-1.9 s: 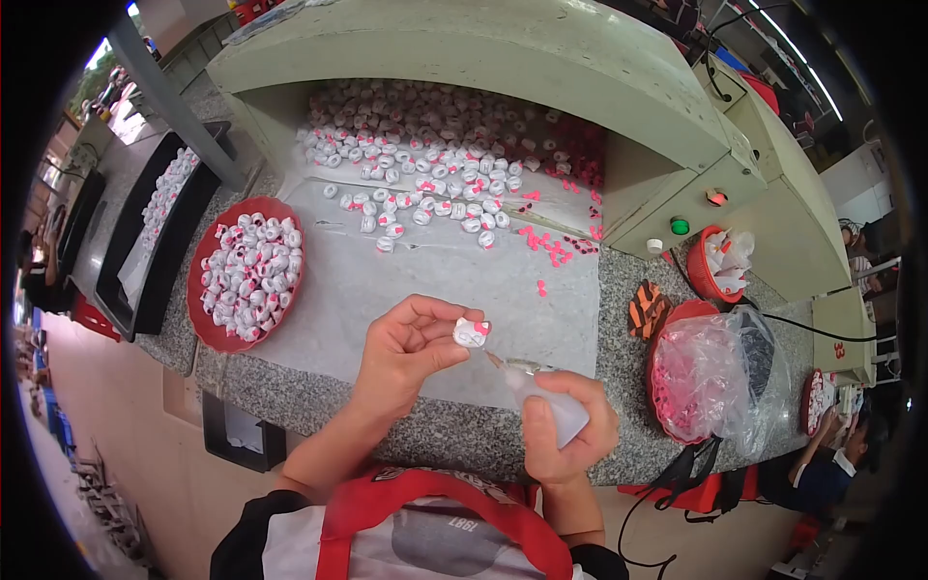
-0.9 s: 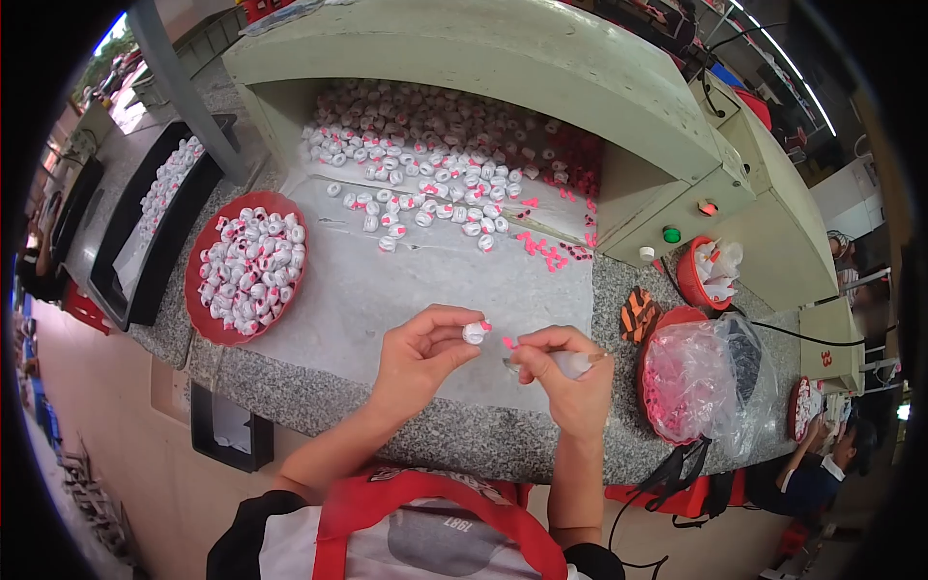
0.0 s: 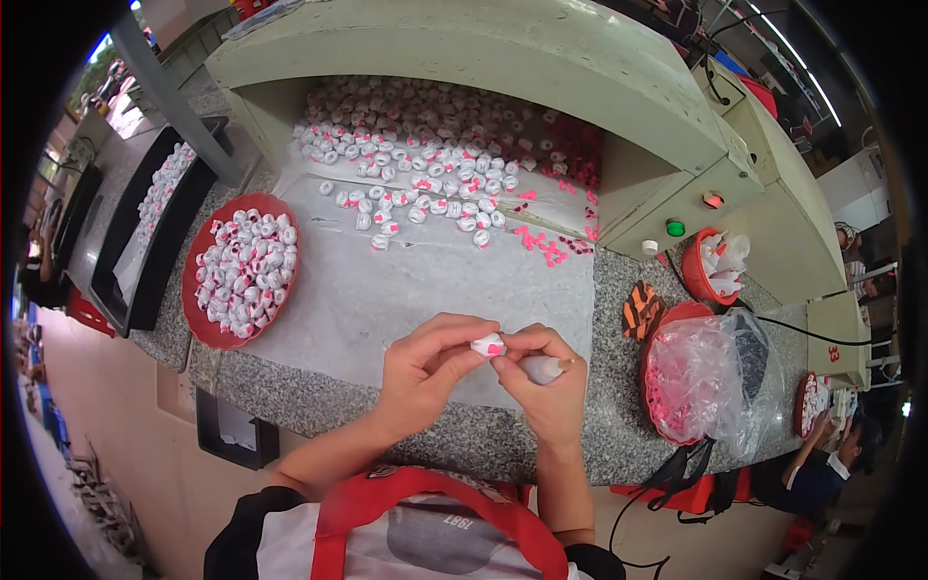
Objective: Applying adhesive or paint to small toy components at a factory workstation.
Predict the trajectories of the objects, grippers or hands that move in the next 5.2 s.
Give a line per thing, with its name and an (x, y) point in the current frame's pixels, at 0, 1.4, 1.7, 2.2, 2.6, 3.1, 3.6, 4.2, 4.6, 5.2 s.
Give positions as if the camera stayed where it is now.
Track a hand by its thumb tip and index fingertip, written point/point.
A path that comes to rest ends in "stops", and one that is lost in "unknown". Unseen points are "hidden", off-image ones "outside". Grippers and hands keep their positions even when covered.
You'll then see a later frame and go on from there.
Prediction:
translucent glue squeeze bottle: (541, 368) (511, 341) (513, 317) (560, 313) (547, 324) (538, 319) (538, 313) (556, 322) (551, 341) (536, 345)
white cat toy head: (487, 345) (473, 327) (480, 302) (529, 290) (510, 308) (502, 304) (505, 298) (522, 305) (510, 317) (497, 315)
left hand: (480, 358)/(490, 327) (469, 328)/(474, 310) (477, 303)/(482, 289) (589, 468)/(620, 469) unknown
right hand: (496, 361)/(505, 343) (488, 328)/(485, 314) (493, 307)/(492, 299) (542, 295)/(536, 281) (524, 311)/(518, 298) (519, 305)/(508, 294) (518, 299)/(508, 290) (537, 307)/(523, 299) (529, 323)/(521, 311) (518, 325)/(518, 312)

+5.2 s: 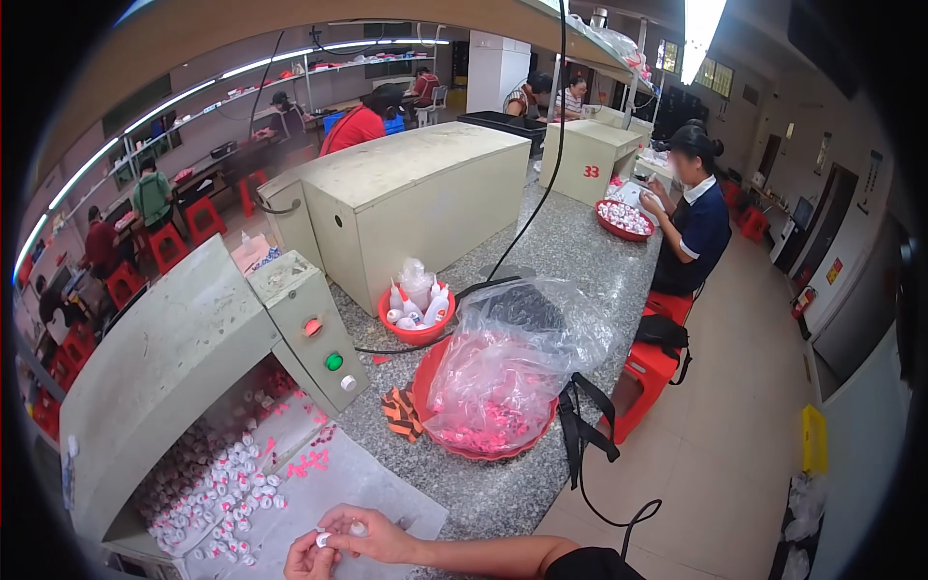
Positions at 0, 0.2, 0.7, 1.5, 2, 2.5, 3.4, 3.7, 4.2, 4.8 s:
translucent glue squeeze bottle: (357, 531) (356, 528) (358, 522) (358, 521) (359, 522) (358, 524) (375, 531) (364, 526) (353, 535) (363, 551)
white cat toy head: (323, 539) (324, 539) (326, 533) (327, 533) (327, 537) (327, 538) (347, 529) (333, 542) (323, 551) hidden
left hand: (328, 547)/(318, 532) (328, 546)/(321, 534) (327, 538)/(316, 528) (328, 535)/(317, 524) (331, 542)/(321, 533) (331, 542)/(319, 532) (354, 537)/(339, 527) (338, 547)/(325, 540) (332, 556)/(317, 550) (198, 568)/(193, 563)
right hand: (330, 537)/(325, 528) (329, 539)/(324, 532) (331, 531)/(325, 528) (332, 529)/(328, 528) (334, 533)/(331, 531) (333, 535)/(327, 533) (353, 527)/(348, 522) (338, 537)/(331, 532) (329, 545)/(324, 543) (361, 565)/(342, 546)

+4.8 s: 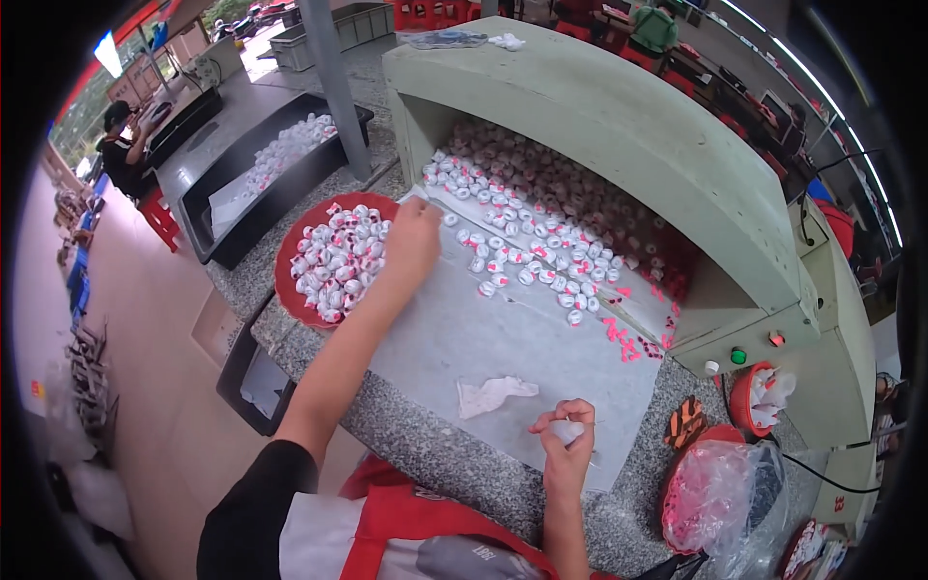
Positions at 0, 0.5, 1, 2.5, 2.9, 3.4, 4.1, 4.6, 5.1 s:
translucent glue squeeze bottle: (566, 431) (584, 435) (610, 486) (599, 476) (597, 473) (600, 479) (600, 478) (629, 352) (611, 430)
white cat toy head: (450, 219) (539, 332) (563, 395) (568, 391) (566, 391) (563, 389) (564, 390) (537, 380) (547, 372)
left hand: (433, 221)/(436, 215) (528, 326)/(543, 316) (553, 409)/(569, 378) (559, 402)/(569, 376) (555, 405)/(565, 375) (552, 403)/(561, 372) (552, 405)/(564, 372) (524, 395)/(534, 363) (538, 388)/(548, 356)
right hand: (544, 428)/(564, 407) (568, 439)/(590, 418) (596, 478)/(619, 464) (588, 456)/(607, 449) (581, 454)/(604, 445) (586, 460)/(608, 451) (586, 456)/(606, 447) (620, 356)/(633, 351) (577, 408)/(584, 399)

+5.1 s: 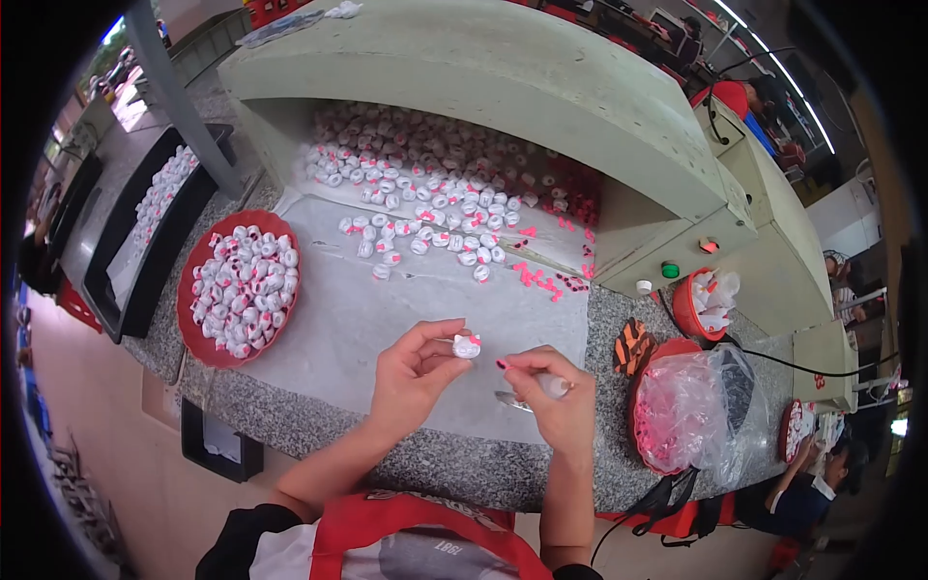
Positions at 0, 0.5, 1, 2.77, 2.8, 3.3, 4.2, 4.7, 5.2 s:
translucent glue squeeze bottle: (552, 386) (534, 388) (531, 390) (488, 380) (489, 379) (505, 374) (533, 431) stops
white cat toy head: (465, 345) (478, 368) (480, 371) hidden hidden hidden hidden hidden hidden
white cat toy head: (381, 271) (381, 271) (381, 271) (381, 271) (381, 271) (423, 315) (463, 360) stops
left hand: (462, 363)/(462, 327) (464, 380)/(475, 352) (470, 378)/(482, 357) (288, 288)/(282, 271) (281, 280)/(275, 263) (407, 322)/(416, 290) (462, 378)/(457, 341) stops
right hand: (509, 373)/(514, 361) (488, 377)/(501, 366) (486, 384)/(490, 362) (451, 369)/(463, 357) (456, 369)/(469, 355) (493, 388)/(512, 359) (516, 420)/(531, 404) stops

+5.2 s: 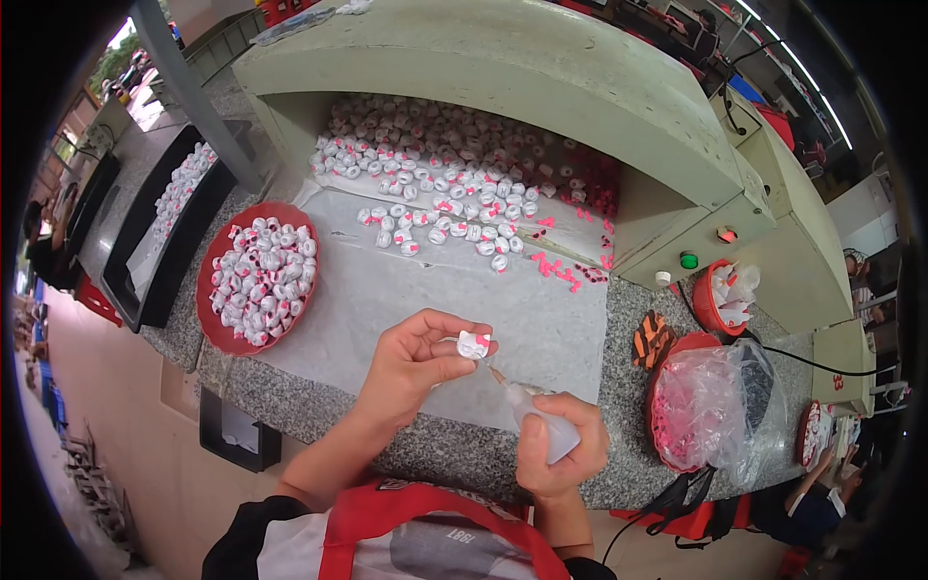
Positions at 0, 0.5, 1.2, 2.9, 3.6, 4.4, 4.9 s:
translucent glue squeeze bottle: (547, 426) (544, 430) (555, 273) (543, 386) (542, 382) (554, 390) (526, 378)
white cat toy head: (473, 344) (466, 345) (447, 335) (488, 366) (495, 355) (507, 379) (485, 366)
left hand: (469, 364)/(468, 329) (463, 365)/(462, 330) (444, 355)/(444, 322) (480, 375)/(488, 348) (486, 361)/(492, 340) (490, 389)/(491, 365) (474, 370)/(474, 351)
right hand: (529, 415)/(547, 398) (526, 416)/(541, 402) (554, 276)/(561, 269) (500, 374)/(511, 363) (506, 371)/(518, 353) (510, 382)/(512, 371) (490, 370)/(491, 362)

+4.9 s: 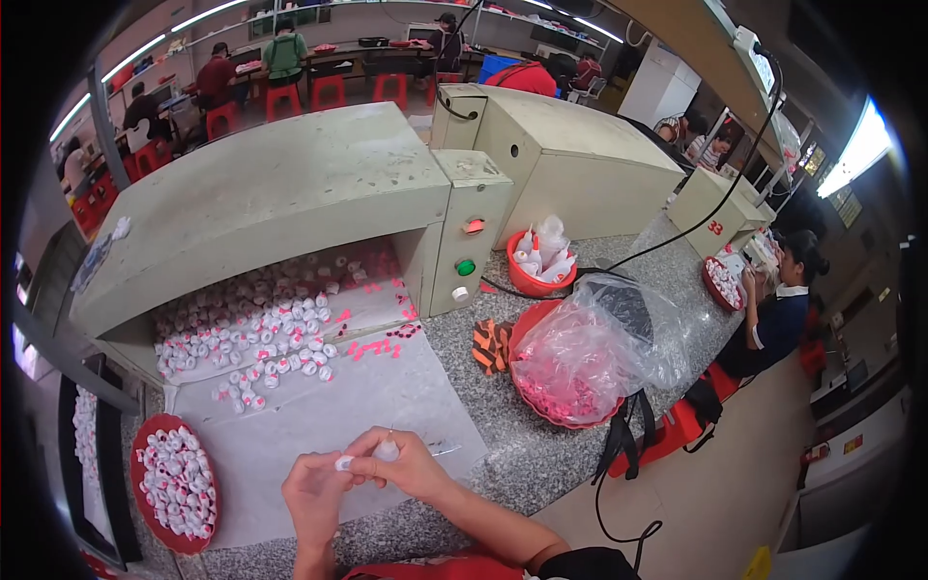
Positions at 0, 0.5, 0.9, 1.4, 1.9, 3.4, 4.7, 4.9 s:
translucent glue squeeze bottle: (386, 451) (372, 454) (364, 460) (388, 476) (425, 454) (400, 484) (420, 386) (410, 342)
white cat toy head: (344, 463) (333, 465) (293, 468) hidden hidden hidden hidden hidden
white cat toy head: (238, 406) (238, 406) (238, 406) (232, 402) (333, 445) (324, 452) (317, 452) (321, 458)
left hand: (344, 469)/(334, 456) (333, 475)/(325, 460) (280, 477)/(274, 463) (243, 408)/(231, 394) (329, 458)/(318, 430) (333, 465)/(314, 441) (325, 467)/(307, 441) (327, 474)/(310, 446)
right hand: (352, 462)/(352, 456) (341, 466)/(338, 460) (334, 471)/(336, 464) (367, 488)/(364, 460) (404, 459)/(407, 434) (381, 484)/(384, 463) (408, 391)/(414, 368) (407, 351)/(414, 337)

